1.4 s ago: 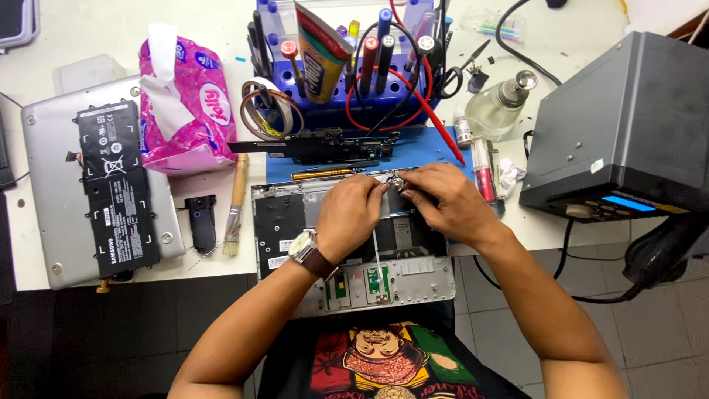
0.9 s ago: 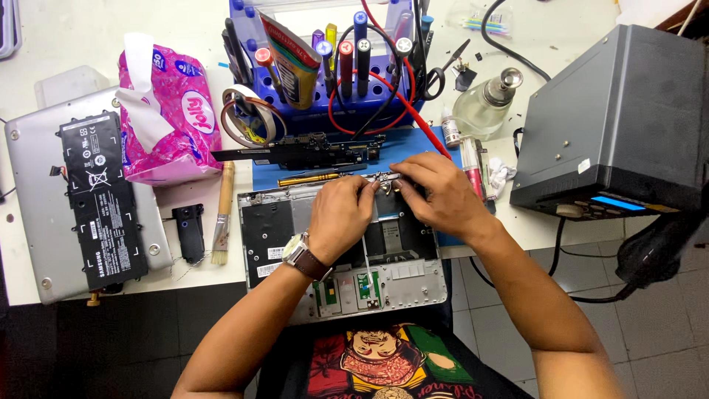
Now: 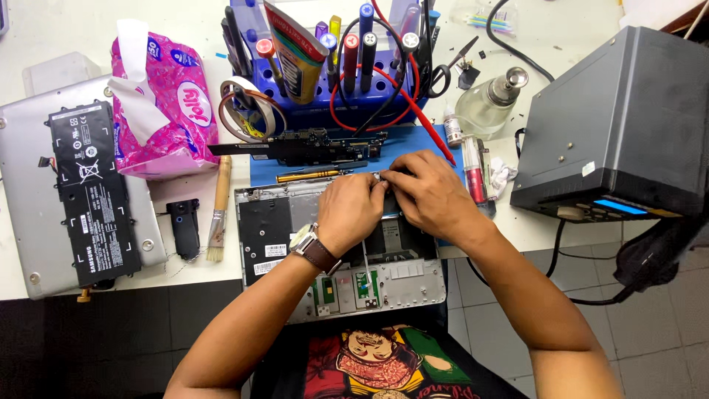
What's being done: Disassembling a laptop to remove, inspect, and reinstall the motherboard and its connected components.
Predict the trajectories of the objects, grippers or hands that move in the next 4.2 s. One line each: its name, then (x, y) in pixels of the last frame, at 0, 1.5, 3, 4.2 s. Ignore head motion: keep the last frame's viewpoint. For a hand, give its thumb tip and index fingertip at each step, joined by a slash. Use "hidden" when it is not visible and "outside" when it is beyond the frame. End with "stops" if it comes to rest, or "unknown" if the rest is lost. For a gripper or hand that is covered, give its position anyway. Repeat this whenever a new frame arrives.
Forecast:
left hand: (380, 186)/(377, 198) (368, 197)/(370, 201) (361, 188)/(381, 173) (357, 191)/(381, 175)
right hand: (393, 185)/(386, 179) (378, 190)/(381, 175) (391, 187)/(396, 192) (391, 187)/(396, 192)

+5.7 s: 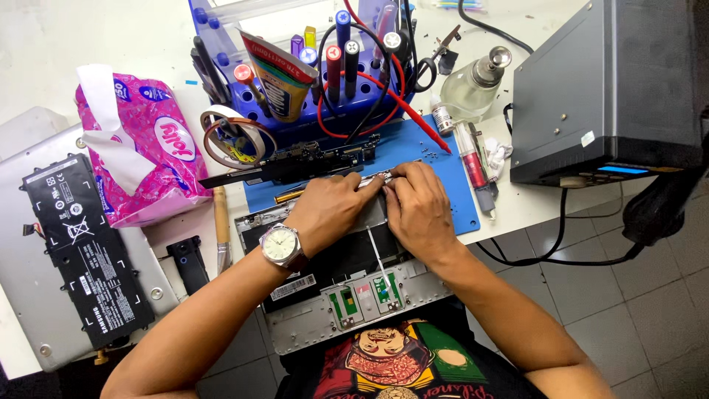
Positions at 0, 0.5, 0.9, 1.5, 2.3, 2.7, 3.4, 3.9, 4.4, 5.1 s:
left hand: (356, 197)/(378, 178) (353, 187)/(369, 164) (350, 187)/(362, 165) (351, 193)/(362, 173) (362, 185)/(377, 157) (365, 187)/(372, 144) (376, 182)/(387, 177) (374, 170)/(383, 177) (364, 168)/(380, 167) (375, 172)/(390, 155)
right hand: (388, 187)/(392, 191) (386, 186)/(390, 187) (410, 187)/(400, 179) (390, 201)/(392, 196) (395, 184)/(390, 179) (381, 185)/(374, 179) (386, 180)/(385, 181) (379, 179)/(376, 169) (387, 169)/(384, 163) (391, 168)/(386, 169)

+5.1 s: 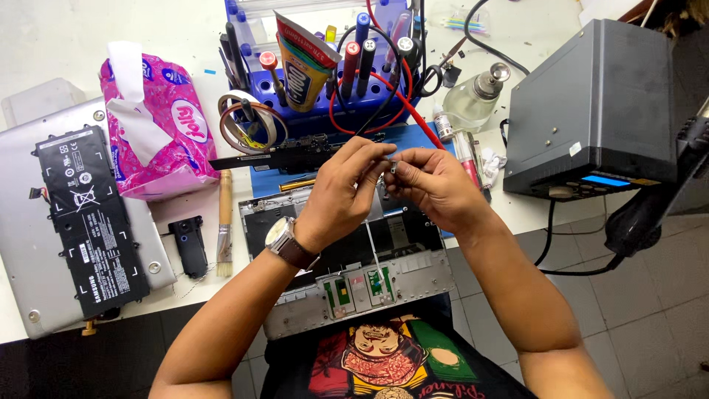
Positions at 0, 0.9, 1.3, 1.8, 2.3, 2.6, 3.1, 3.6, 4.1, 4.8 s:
small metal bracket: (392, 167) (386, 178) (381, 176) (384, 179) (387, 180) (389, 175) (397, 176) hidden hidden hidden
left hand: (383, 162)/(399, 147) (370, 166)/(376, 153) (366, 197)/(373, 184) (362, 198)/(379, 175) (365, 197)/(381, 174) (366, 197)/(383, 173) (376, 190)/(388, 172) (402, 190)/(411, 173) (406, 193)/(413, 177) (410, 191)/(413, 174)
right hand: (397, 164)/(392, 165) (394, 165)/(392, 164) (387, 169)/(387, 168) (389, 170)/(390, 174) (394, 181)/(392, 175) (392, 188)/(390, 177) (430, 179)/(431, 169) (462, 154)/(459, 149) (440, 133)/(449, 129) (443, 127)/(452, 113)

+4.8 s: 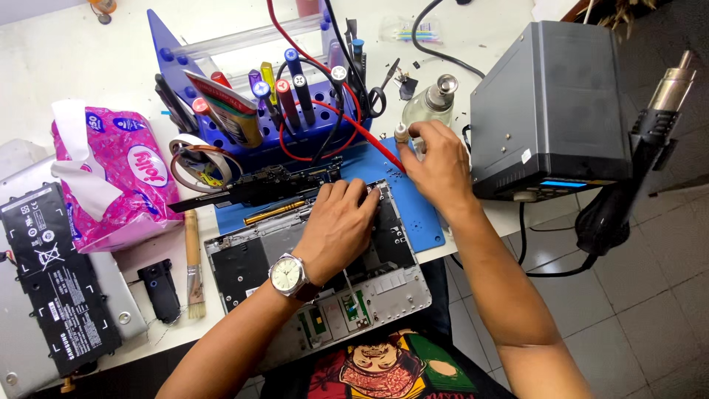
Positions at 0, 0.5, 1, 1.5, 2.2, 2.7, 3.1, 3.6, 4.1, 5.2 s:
gold precision screwdriver: (276, 211) (276, 211) (276, 211) (276, 211) (276, 211) (290, 209) (280, 216) (402, 188) (398, 162) (407, 163)
left hand: (373, 212)/(375, 195) (376, 211)/(379, 193) (375, 224)/(383, 207) (348, 254)/(349, 236) (258, 220)/(240, 218) (262, 218)/(247, 219) (245, 215)/(239, 219) (370, 224)/(369, 196) (364, 219)/(364, 199) (357, 208)/(355, 189)
right hand: (401, 144)/(408, 129) (420, 149)/(425, 140) (460, 172)/(460, 162) (377, 222)/(371, 203) (319, 220)/(316, 214) (317, 235)/(313, 214) (329, 211)/(322, 199) (394, 191)/(412, 153) (388, 163)/(386, 156) (397, 161)/(403, 146)

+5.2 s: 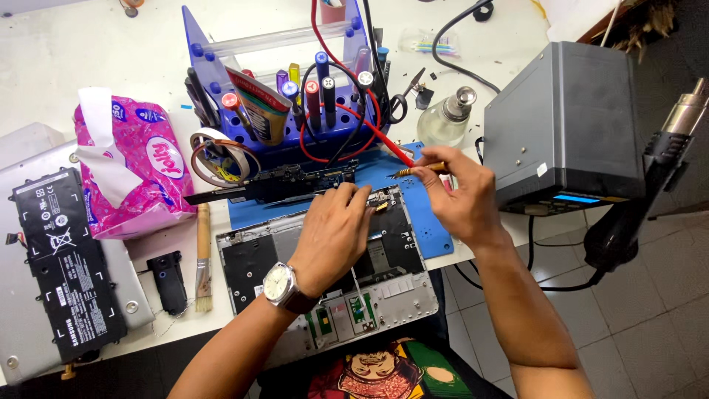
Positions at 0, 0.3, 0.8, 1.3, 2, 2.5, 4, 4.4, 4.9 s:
gold precision screwdriver: (423, 168) (428, 175) (415, 177) (414, 181) (412, 191) (408, 188) (387, 176) (364, 184) (363, 186)
left hand: (371, 210)/(370, 192) (368, 204)/(366, 186) (361, 203)/(364, 199) (359, 212)/(353, 212) (354, 216)/(351, 216) (356, 222)/(344, 207) (342, 221)/(357, 202) stops
right hand: (415, 166)/(421, 152) (431, 163)/(438, 149) (421, 164)/(427, 148) (425, 167)/(433, 148) (421, 181)/(429, 156) (412, 183)/(432, 141) (376, 177)/(377, 151) (360, 190)/(352, 168) (359, 194)/(348, 163)

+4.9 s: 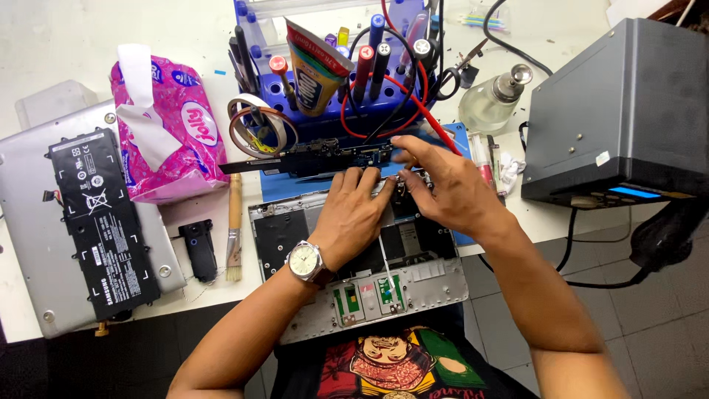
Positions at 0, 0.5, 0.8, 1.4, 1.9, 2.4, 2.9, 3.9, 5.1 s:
right hand: (400, 173)/(393, 140) (405, 170)/(399, 138) (403, 172)/(397, 136) (405, 168)/(402, 135) (403, 173)/(396, 143) (396, 174)/(404, 137) (399, 168)/(401, 136) (404, 171)/(400, 135) (405, 168)/(401, 121)

